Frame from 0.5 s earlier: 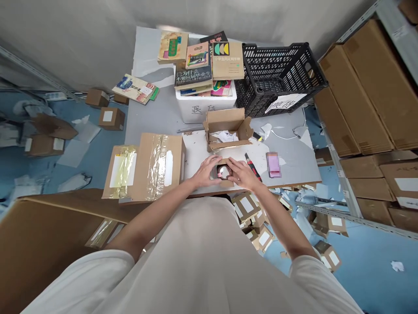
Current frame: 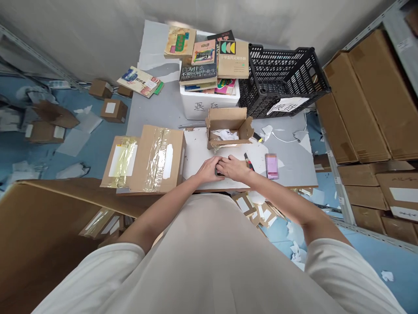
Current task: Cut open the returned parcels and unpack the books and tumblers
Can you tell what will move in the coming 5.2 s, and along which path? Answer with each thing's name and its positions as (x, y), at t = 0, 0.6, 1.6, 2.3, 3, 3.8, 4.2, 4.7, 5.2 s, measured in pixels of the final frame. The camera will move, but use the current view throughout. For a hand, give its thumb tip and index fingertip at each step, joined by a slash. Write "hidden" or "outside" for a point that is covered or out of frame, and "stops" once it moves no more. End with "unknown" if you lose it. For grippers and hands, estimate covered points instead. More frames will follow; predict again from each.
small white and green product box: (220, 171) (224, 163) (239, 170) (239, 170) (239, 170) (223, 169) (220, 169) (223, 167) (226, 167)
pink tumbler: (228, 157) (242, 140) (244, 130) (244, 131) (242, 136) (238, 166) (221, 168) (221, 167) hidden
left hand: (223, 178)/(225, 160) (229, 183)/(217, 148) (215, 147)/(237, 147) (223, 154)/(232, 151) (218, 157)/(229, 154) (232, 180)/(226, 159) (224, 178)/(221, 160) (226, 178)/(221, 159) (225, 182)/(221, 163)
right hand: (223, 171)/(218, 170) (260, 134)/(259, 119) (272, 112)/(264, 101) (278, 108)/(265, 100) (270, 115)/(258, 107) (241, 173)/(248, 156) (219, 174)/(221, 164) (233, 178)/(233, 162) (230, 173)/(226, 157)

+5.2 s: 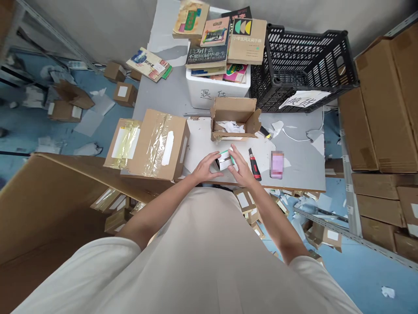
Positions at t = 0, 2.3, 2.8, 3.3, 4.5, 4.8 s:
small white and green product box: (225, 160) (282, 76) stops
open cardboard box with white paper: (234, 120) (240, 118) (231, 128) (222, 145) (277, 258) (266, 245)
left hand: (223, 175)/(221, 156) (210, 148)/(215, 138) (216, 163)/(205, 130) (210, 168)/(201, 143) (258, 234)/(262, 223) (263, 223)/(263, 212)
right hand: (228, 167)/(226, 150) (288, 88)/(296, 78) (242, 135)/(242, 132) (244, 163)/(249, 151) (265, 283)/(259, 277) (258, 267)/(258, 267)

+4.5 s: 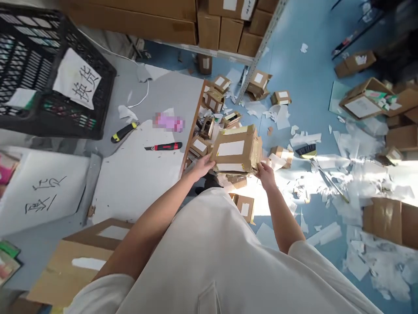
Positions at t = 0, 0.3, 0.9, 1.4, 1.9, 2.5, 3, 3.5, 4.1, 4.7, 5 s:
open cardboard box with white paper: (235, 150) (227, 156) hidden hidden hidden hidden hidden hidden hidden hidden hidden
long taped cardboard parcel: (85, 260) (85, 260) (94, 274) (109, 240) (129, 187) (127, 190) (124, 189) (131, 186) (131, 191) (135, 187) (137, 186)
left hand: (217, 162)/(213, 153) (206, 157)/(203, 151) (121, 285)/(130, 284) (107, 277)/(110, 274) (122, 221)/(111, 223) (123, 225)/(121, 226) (108, 228)/(106, 226) (135, 225)/(127, 227) (105, 237)/(116, 232) (129, 234)/(128, 227) (142, 224)/(139, 219)
right hand: (257, 163)/(256, 164) (249, 164)/(253, 161) (76, 215)/(75, 210) (88, 213)/(85, 208) (153, 171)/(145, 160) (141, 164)/(136, 160) (129, 165)/(129, 163) (157, 171)/(151, 165) (129, 165)/(145, 164) unknown

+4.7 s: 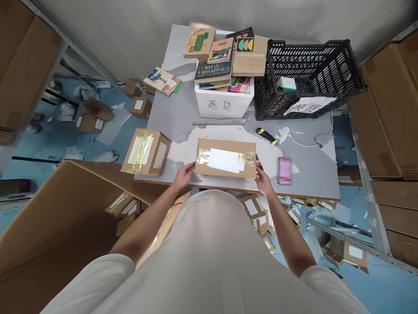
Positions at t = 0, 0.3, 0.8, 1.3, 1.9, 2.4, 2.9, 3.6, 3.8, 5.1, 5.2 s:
red and black utility knife: (259, 164) (259, 164) (259, 164) (259, 164) (259, 164) (259, 164) (261, 172) (217, 146) (214, 149) (214, 147) (218, 147)
left hand: (197, 170)/(197, 163) (203, 176)/(203, 168) (199, 159)/(199, 160) (196, 158)/(199, 157) (202, 174)/(202, 167) (199, 150)/(198, 159) (206, 160)/(198, 151) (214, 171)/(216, 162) stops

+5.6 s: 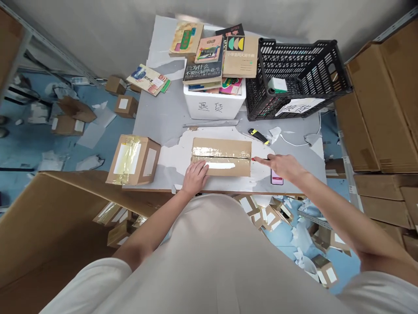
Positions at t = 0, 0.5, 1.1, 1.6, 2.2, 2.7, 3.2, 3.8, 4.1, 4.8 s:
long taped cardboard parcel: (221, 157) (222, 156) (222, 154) (222, 157) (223, 157) (220, 152) (220, 154) (220, 153) (218, 149) (220, 148)
red and black utility knife: (264, 160) (279, 163) (278, 159) (277, 175) (284, 194) (262, 170) (246, 163) (246, 188) (258, 157) (268, 158)
left hand: (208, 175)/(210, 166) (216, 177)/(209, 148) (216, 177)/(209, 145) (216, 177)/(209, 144) (217, 177)/(209, 145) (190, 147)/(190, 145) (200, 174)/(197, 173) (210, 126)/(211, 121) unknown
right hand: (278, 165)/(257, 158) (265, 168)/(266, 156) (264, 167)/(261, 155) (269, 184)/(262, 171) (275, 189)/(272, 176) (255, 156)/(257, 154) (245, 154)/(247, 152) (244, 179)/(240, 178) (256, 156)/(255, 155) (259, 163)/(261, 152)

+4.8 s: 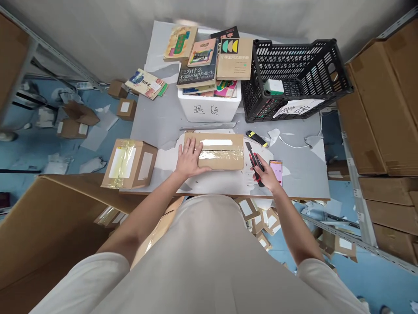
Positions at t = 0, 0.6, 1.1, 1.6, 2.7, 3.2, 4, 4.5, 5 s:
long taped cardboard parcel: (214, 152) (213, 154) (214, 154) (215, 154) (213, 166) (212, 166) (213, 159) stops
red and black utility knife: (256, 165) (257, 172) (258, 177) (262, 175) (248, 175) (244, 183) (249, 152) (203, 159) (199, 156)
left hand: (210, 167)/(202, 143) (213, 173)/(201, 145) (213, 173)/(201, 144) (203, 169)/(187, 143) (186, 178)/(187, 168) (190, 186)/(192, 180) (197, 171)/(189, 158) (202, 176)/(204, 167) (202, 175)/(204, 167)
right hand: (254, 166)/(257, 154) (255, 175)/(254, 160) (256, 182)/(254, 166) (258, 181)/(258, 173) (244, 178)/(246, 174) (236, 188)/(241, 185) (242, 159)/(246, 157) (217, 161)/(199, 156) (212, 158)/(195, 154)

